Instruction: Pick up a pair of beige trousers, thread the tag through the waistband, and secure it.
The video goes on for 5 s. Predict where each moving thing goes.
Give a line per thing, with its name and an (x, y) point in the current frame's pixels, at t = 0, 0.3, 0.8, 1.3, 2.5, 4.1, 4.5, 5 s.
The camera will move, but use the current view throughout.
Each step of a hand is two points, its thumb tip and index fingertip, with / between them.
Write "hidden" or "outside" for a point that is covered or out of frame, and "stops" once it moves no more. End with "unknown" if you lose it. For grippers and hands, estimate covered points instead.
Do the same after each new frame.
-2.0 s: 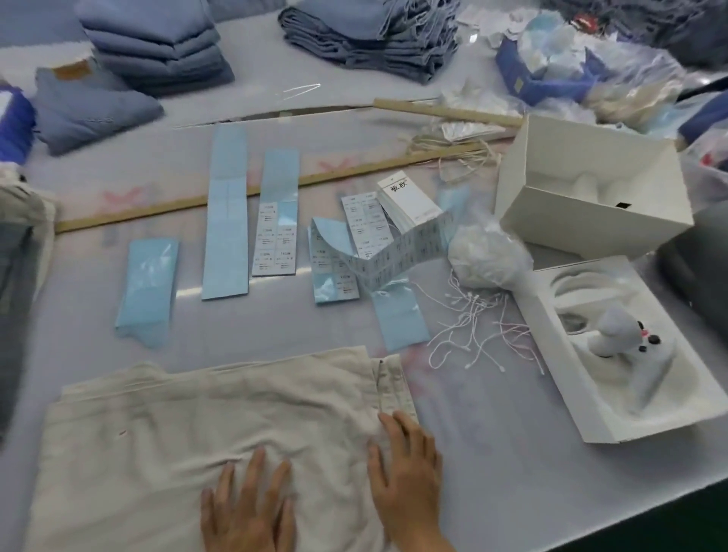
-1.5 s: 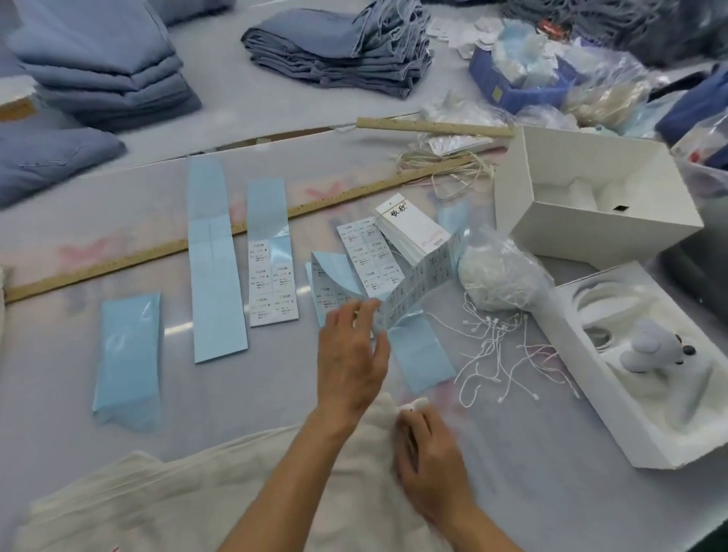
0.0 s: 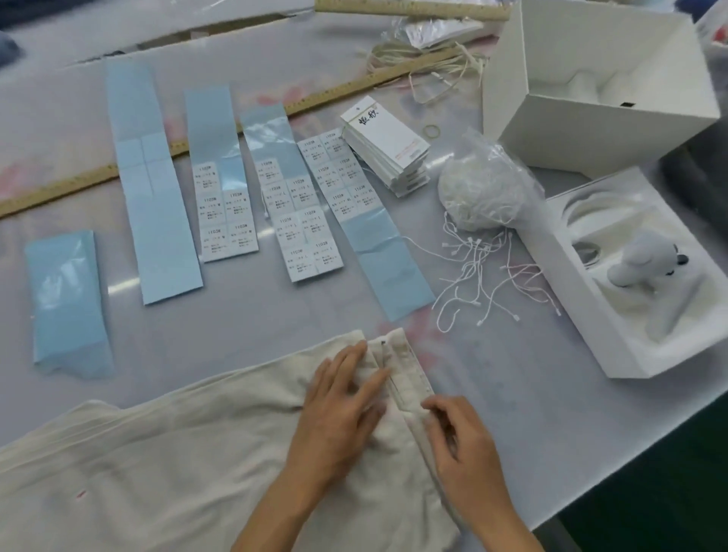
beige trousers: (227, 472) (231, 465) (214, 498) (210, 506) (191, 508) (195, 500) (194, 501) (220, 488)
left hand: (378, 407)/(386, 372) (430, 467)/(427, 440) (368, 451)/(347, 471) (449, 476)/(424, 417) (396, 459)/(378, 442) (358, 462)/(349, 462) (354, 476)/(333, 475) (397, 465)/(376, 450)
right hand: (429, 417)/(421, 409) (441, 510)/(447, 475) outside (444, 480)/(447, 450) outside/(366, 517) (414, 483)/(409, 473) (426, 478)/(419, 464) (432, 530)/(408, 519)

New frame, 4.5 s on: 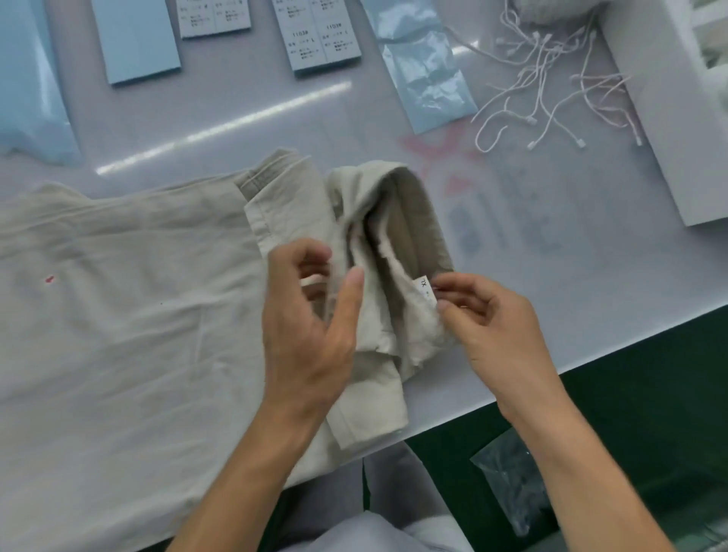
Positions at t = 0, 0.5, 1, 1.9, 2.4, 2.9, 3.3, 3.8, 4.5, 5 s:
beige trousers: (193, 336) (203, 321) (339, 189) stops
white size sticker: outside outside outside outside outside outside outside outside outside (470, 3)
left hand: (354, 267)/(327, 255) (408, 261)/(384, 241) (278, 211)/(286, 198) (327, 53)/(327, 25) outside (385, 6)/outside (383, 10)/outside (384, 8)/outside (384, 12)/outside (378, 11)/outside
right hand: (440, 301)/(434, 283) (458, 250)/(425, 229) outside (400, 69)/(389, 52) (404, 12)/outside outside outside outside outside (485, 31)/(489, 11)

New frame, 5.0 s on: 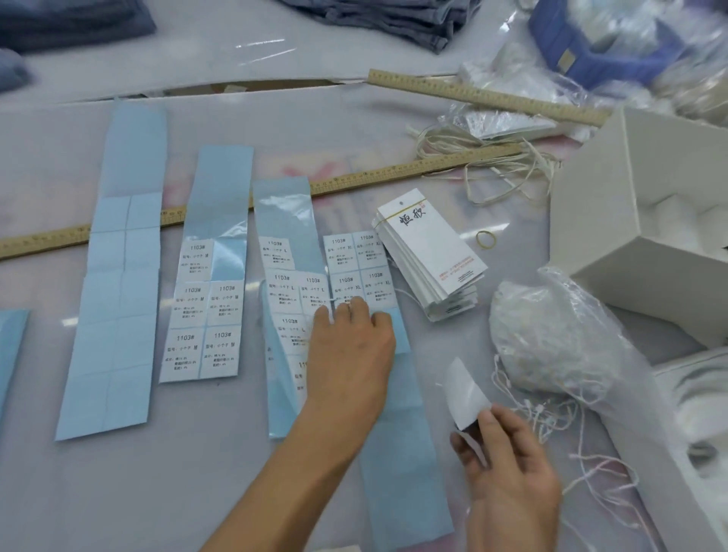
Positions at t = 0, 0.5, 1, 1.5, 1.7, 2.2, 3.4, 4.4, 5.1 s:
white hang tag: (432, 240) (432, 240) (430, 230) (434, 222) (431, 213) (438, 195) outside outside outside
white size sticker: (465, 394) (545, 360) (533, 396) (541, 441) (555, 455) (590, 475) outside outside outside
left hand: (373, 354)/(371, 318) (425, 322)/(433, 309) (445, 279)/(451, 275) (444, 244)/(448, 236) (436, 235)/(443, 218) (449, 203)/(444, 194) outside outside outside
right hand: (482, 415)/(486, 412) (556, 378)/(567, 380) (549, 419)/(557, 421) (553, 462)/(560, 464) (568, 475)/(577, 481) (603, 493)/(614, 501) outside outside outside

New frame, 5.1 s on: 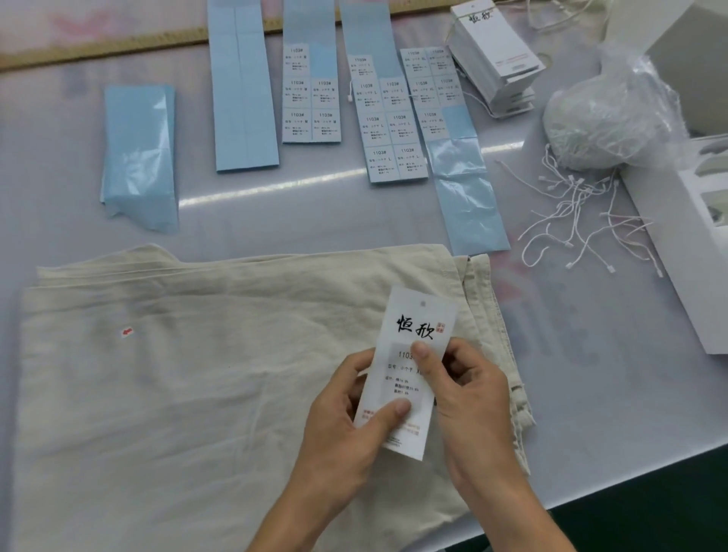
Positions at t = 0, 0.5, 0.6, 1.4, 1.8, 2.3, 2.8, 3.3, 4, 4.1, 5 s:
white hang tag: (405, 372) (383, 386) (392, 377) (387, 391) (387, 391) (387, 391) (387, 391) (382, 392) (408, 401) (407, 408) (389, 400)
white size sticker: (404, 372) (382, 383) (386, 374) hidden hidden (378, 385) (378, 385) (381, 390) (406, 395) (406, 401) (392, 396)
white tag string: hidden hidden (538, 243) (557, 239) (562, 229) (496, 294) (460, 327) (467, 320) (470, 317) (470, 318) (461, 324)
left hand: (409, 399)/(395, 354) (382, 379)/(377, 347) (377, 373)/(369, 338) (425, 302)/(419, 259) (531, 244)/(526, 249) (426, 296)/(437, 296) (384, 353)/(386, 337) (381, 335)/(368, 325) (380, 323)/(395, 315) (387, 334)/(388, 310) (367, 329)/(386, 322)
right hand: (417, 345)/(413, 343) (488, 324)/(487, 307) (535, 302)/(533, 288) (565, 243)/(566, 239) (584, 233)/(586, 222) (552, 311)/(551, 302) (392, 360)/(389, 342) (407, 342)/(402, 335) (403, 332)/(400, 330) (399, 337)/(395, 336) (388, 343)/(386, 337)

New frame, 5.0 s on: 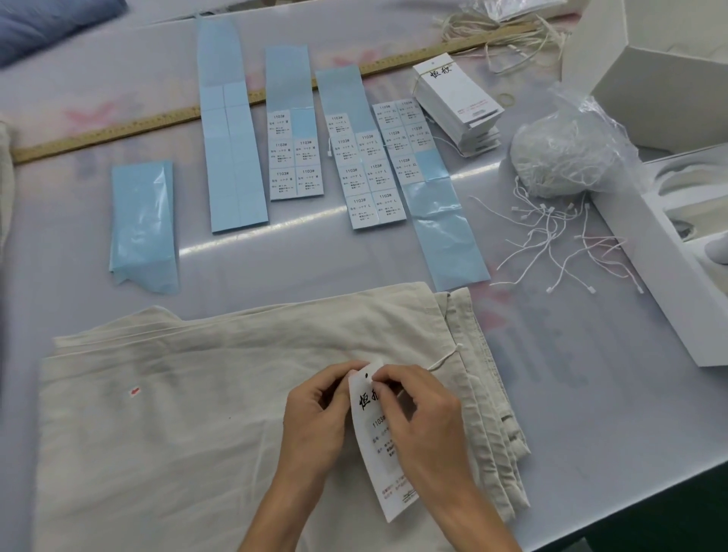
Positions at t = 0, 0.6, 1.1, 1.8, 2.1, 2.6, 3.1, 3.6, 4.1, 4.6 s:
white hang tag: (379, 442) (380, 439) (385, 439) (390, 464) (383, 459) (364, 455) (486, 498) (674, 471) (622, 482) (568, 439)
white size sticker: (382, 437) (382, 435) (385, 445) (390, 461) (383, 460) (368, 459) hidden hidden hidden hidden
white tag string: (441, 361) (445, 356) (445, 355) (447, 360) (444, 363) (310, 373) (490, 435) outside (613, 362) (506, 421)
left hand: (355, 371)/(372, 364) (338, 365)/(373, 366) (351, 381)/(383, 369) (375, 400)/(375, 384) (370, 389)/(371, 389) (286, 350)/(292, 364) (445, 349)/(440, 305) (422, 361)/(415, 348) (286, 538)/(308, 513) (504, 422)/(494, 416)
right hand: (376, 384)/(372, 379) (381, 380)/(377, 377) (388, 381)/(384, 377) (381, 395)/(380, 394) (376, 394)/(370, 390) (377, 397)/(373, 360) (492, 437)/(492, 438) outside (618, 378)/(611, 362) (510, 430)/(503, 425)

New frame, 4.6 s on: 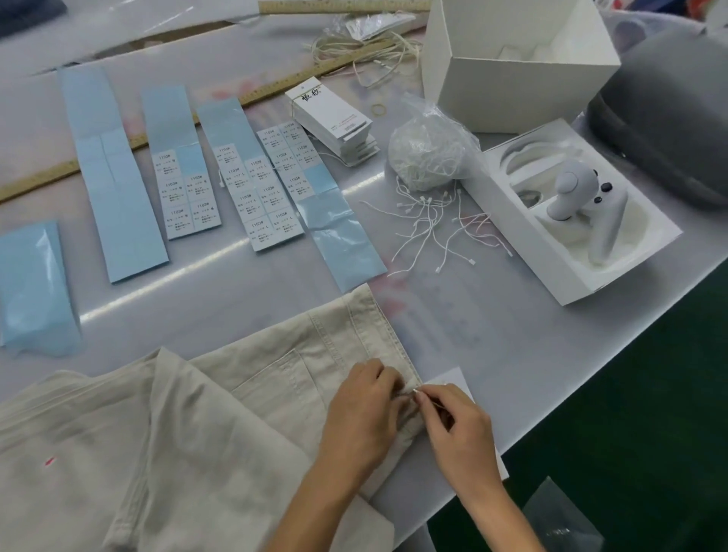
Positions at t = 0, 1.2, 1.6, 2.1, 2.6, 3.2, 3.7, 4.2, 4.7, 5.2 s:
white hang tag: (461, 393) (428, 465) (437, 465) (369, 467) (367, 461) (392, 454) (402, 453) (410, 471) (404, 455) (410, 442)
white size sticker: hidden hidden hidden (370, 463) (368, 458) (394, 450) hidden hidden hidden (415, 440)
white tag string: (414, 392) (402, 384) (380, 375) (371, 369) (374, 371) (388, 386) (387, 392) (390, 389) (392, 386) (395, 381)
left hand: (410, 393)/(402, 389) (350, 361)/(354, 368) (338, 346)/(341, 347) (339, 341)/(341, 344) (355, 357)/(360, 346) (382, 376)/(389, 371) (378, 380)/(384, 376) (371, 399)/(381, 382) (379, 379)/(381, 371) (376, 369)/(379, 365)
right hand: (418, 398)/(412, 395) (427, 398)/(425, 371) (429, 411)/(434, 403) (366, 407)/(357, 392) (365, 420)/(370, 399) (397, 397)/(393, 393) (391, 399)/(387, 385) (391, 403)/(387, 396) (393, 394)/(388, 377) (407, 382)/(409, 370)

